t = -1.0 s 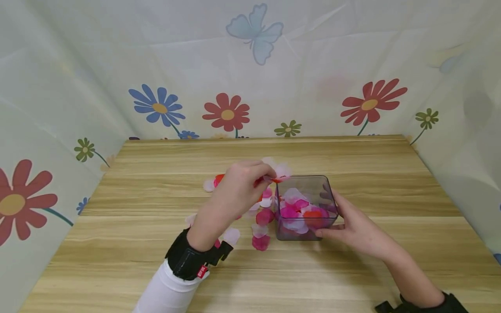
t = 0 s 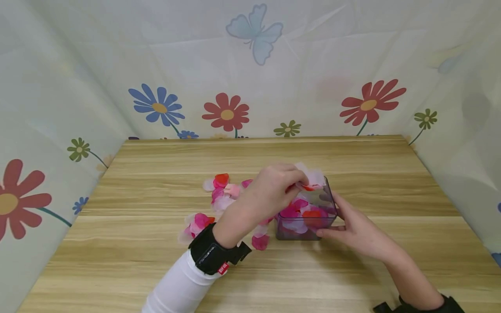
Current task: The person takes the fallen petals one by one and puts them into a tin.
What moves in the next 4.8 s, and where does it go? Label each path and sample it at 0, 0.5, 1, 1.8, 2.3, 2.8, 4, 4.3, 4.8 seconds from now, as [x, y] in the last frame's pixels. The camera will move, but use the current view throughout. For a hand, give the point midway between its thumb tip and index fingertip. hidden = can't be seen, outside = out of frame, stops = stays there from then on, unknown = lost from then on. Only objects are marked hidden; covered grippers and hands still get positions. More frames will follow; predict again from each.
bunch of red and white petals: [308, 181] [311, 195] [310, 205] [300, 208] stops
bunch of magenta and pale pink petals: [248, 184] [248, 184] [248, 184] [248, 184] [248, 184] [248, 184] [258, 191] [259, 193] [256, 199]
left hand: [308, 186] [309, 197] [310, 201] [311, 195] [281, 176] [269, 187] [267, 201] [265, 202] [263, 204]

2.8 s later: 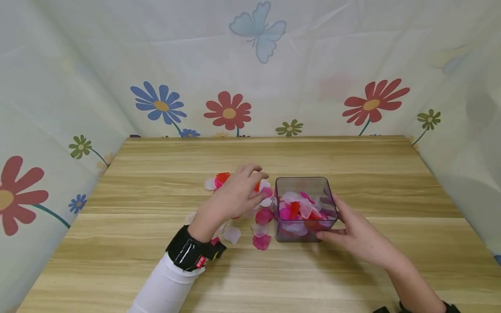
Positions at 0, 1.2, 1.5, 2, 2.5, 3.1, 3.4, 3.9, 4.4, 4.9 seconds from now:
bunch of magenta and pale pink petals: [261, 187] [261, 190] [261, 193] [258, 198] [256, 201] [255, 199] [254, 198] [252, 194] [253, 189] [256, 183]
left hand: [271, 186] [269, 200] [266, 201] [264, 203] [260, 203] [260, 201] [260, 199] [259, 193] [260, 187] [265, 180]

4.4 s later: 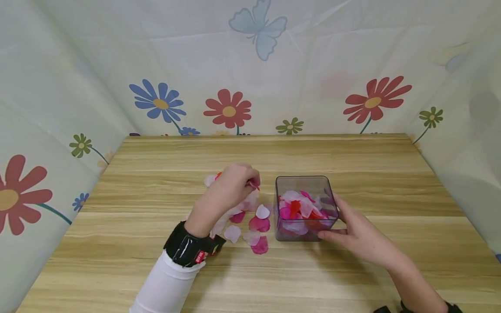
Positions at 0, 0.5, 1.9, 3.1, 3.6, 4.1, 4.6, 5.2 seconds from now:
bunch of magenta and pale pink petals: [253, 189] [256, 183] [300, 186] [308, 203] [300, 201] stops
left hand: [260, 186] [265, 179] [306, 184] [313, 200] [315, 197] [288, 175] [260, 171] [240, 176]

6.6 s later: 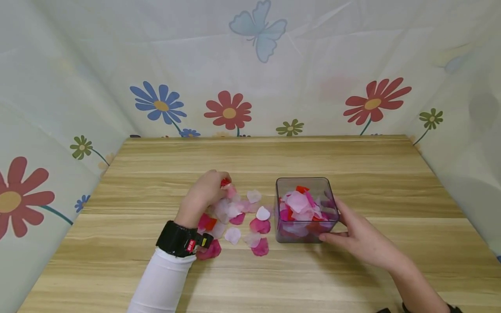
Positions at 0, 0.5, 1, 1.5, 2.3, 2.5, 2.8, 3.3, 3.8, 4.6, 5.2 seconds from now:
bunch of red, pink and peach petals: [226, 183] [226, 181] [228, 180] [229, 178] [244, 174] [248, 174] [253, 171] [266, 169] [289, 174] [311, 194] [314, 199]
left hand: [235, 188] [236, 186] [237, 185] [240, 182] [255, 178] [259, 177] [264, 174] [276, 171] [295, 175] [315, 192] [320, 199]

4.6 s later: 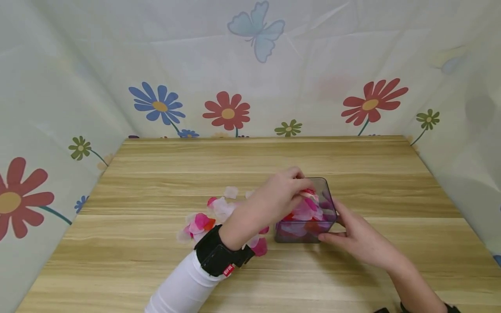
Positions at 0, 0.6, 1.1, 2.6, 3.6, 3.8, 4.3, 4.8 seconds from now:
left hand: [312, 192] [317, 199] [320, 190] [271, 192] [270, 217] [268, 218] [264, 213] [264, 214]

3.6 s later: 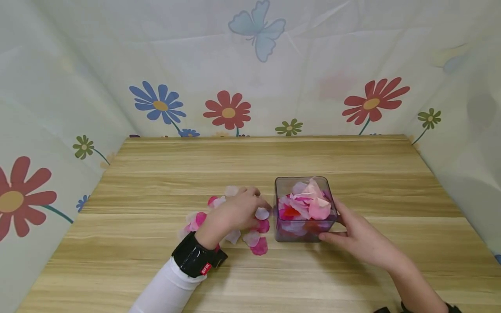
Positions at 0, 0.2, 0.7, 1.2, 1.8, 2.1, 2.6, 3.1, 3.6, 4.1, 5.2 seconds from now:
bunch of white and magenta petals: [262, 219] [262, 219] [260, 220] [259, 220] [258, 220] [258, 217] [259, 209] [258, 200] [260, 194] [265, 187] [301, 201]
left hand: [270, 216] [269, 217] [265, 213] [265, 214] [260, 213] [261, 212] [265, 208] [262, 199] [265, 193] [271, 187] [304, 197]

